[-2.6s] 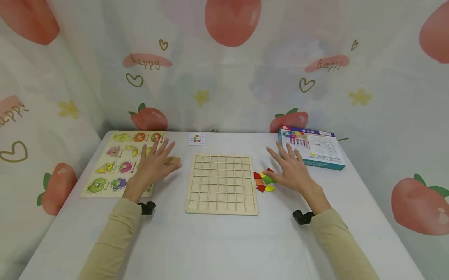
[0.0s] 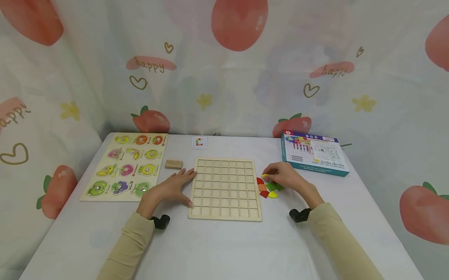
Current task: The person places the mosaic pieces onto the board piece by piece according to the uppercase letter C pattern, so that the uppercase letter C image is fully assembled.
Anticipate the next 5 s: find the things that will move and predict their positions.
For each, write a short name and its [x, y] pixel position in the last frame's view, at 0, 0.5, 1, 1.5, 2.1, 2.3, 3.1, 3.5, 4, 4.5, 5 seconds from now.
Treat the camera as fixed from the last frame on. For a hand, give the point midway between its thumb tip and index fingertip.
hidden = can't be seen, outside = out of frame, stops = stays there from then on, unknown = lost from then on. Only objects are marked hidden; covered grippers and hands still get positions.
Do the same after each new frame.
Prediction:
yellow quarter-circle mosaic piece: [265, 177] [258, 173] [247, 170] [236, 169] [232, 171] stops
right hand: [272, 176] [265, 172] [254, 168] [243, 167] [240, 168] [240, 169] [257, 171] [264, 174] [272, 179] [277, 180] [282, 178]

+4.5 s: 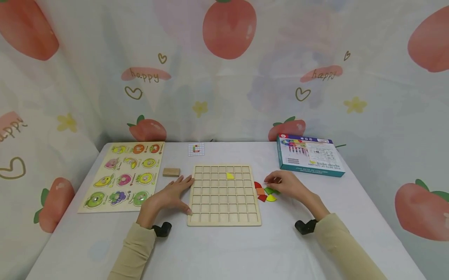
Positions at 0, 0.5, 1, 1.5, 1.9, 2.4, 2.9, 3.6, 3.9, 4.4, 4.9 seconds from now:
red square mosaic piece: [271, 181] [272, 181] [272, 182] [271, 181] [262, 179] [249, 176] [237, 176] [225, 175] stops
right hand: [274, 183] [279, 181] [280, 182] [278, 178] [270, 176] [258, 175] [246, 174] [234, 174] [232, 174] [232, 176] [240, 175]

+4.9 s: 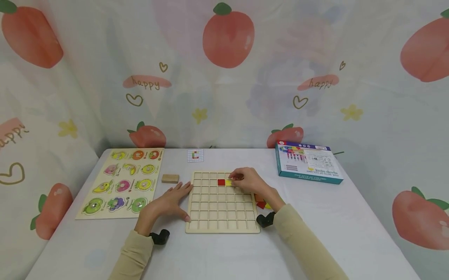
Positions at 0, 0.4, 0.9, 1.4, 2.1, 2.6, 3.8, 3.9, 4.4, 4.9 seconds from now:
yellow quarter-circle mosaic piece: [269, 206] [269, 206] [269, 206] [269, 206] [269, 205] [269, 204] [258, 195] [255, 193] [244, 187] [233, 183]
right hand: [238, 181] [247, 183] [261, 189] [272, 197] [276, 203] [276, 204] [264, 194] [262, 193] [251, 186] [241, 181]

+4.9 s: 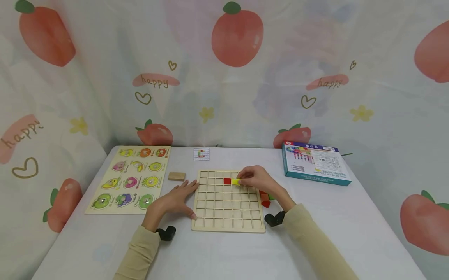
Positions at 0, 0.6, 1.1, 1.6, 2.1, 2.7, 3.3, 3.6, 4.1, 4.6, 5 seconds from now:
yellow quarter-circle mosaic piece: [239, 182] [223, 180] stops
right hand: [246, 180] [231, 177] [228, 178] [228, 178] [236, 177] [252, 179] [267, 186] [274, 190] [279, 195] [278, 193] [276, 186]

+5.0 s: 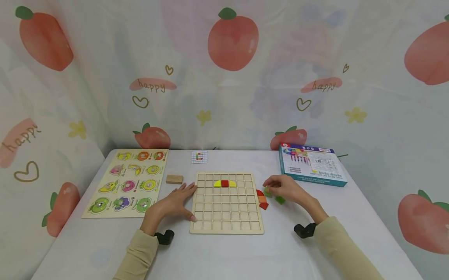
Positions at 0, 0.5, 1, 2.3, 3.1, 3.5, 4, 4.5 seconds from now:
green square mosaic piece: [268, 191] [254, 191] [240, 189] [218, 189] stops
right hand: [273, 188] [260, 186] [248, 185] [227, 188] [226, 191] [230, 189] [242, 190] [257, 192]

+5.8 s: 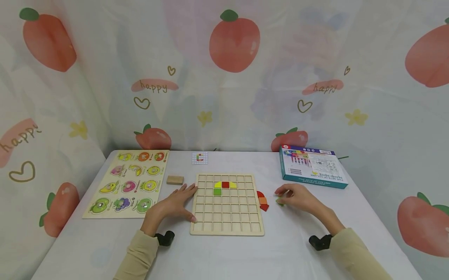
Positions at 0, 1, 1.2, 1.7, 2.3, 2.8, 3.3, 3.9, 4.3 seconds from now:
green square mosaic piece: [281, 201] [279, 199] [276, 198] [264, 195] [249, 192] [237, 192] [228, 194] [219, 198] [218, 199]
right hand: [283, 198] [284, 199] [281, 195] [271, 192] [257, 190] [246, 191] [237, 194] [228, 198] [226, 198]

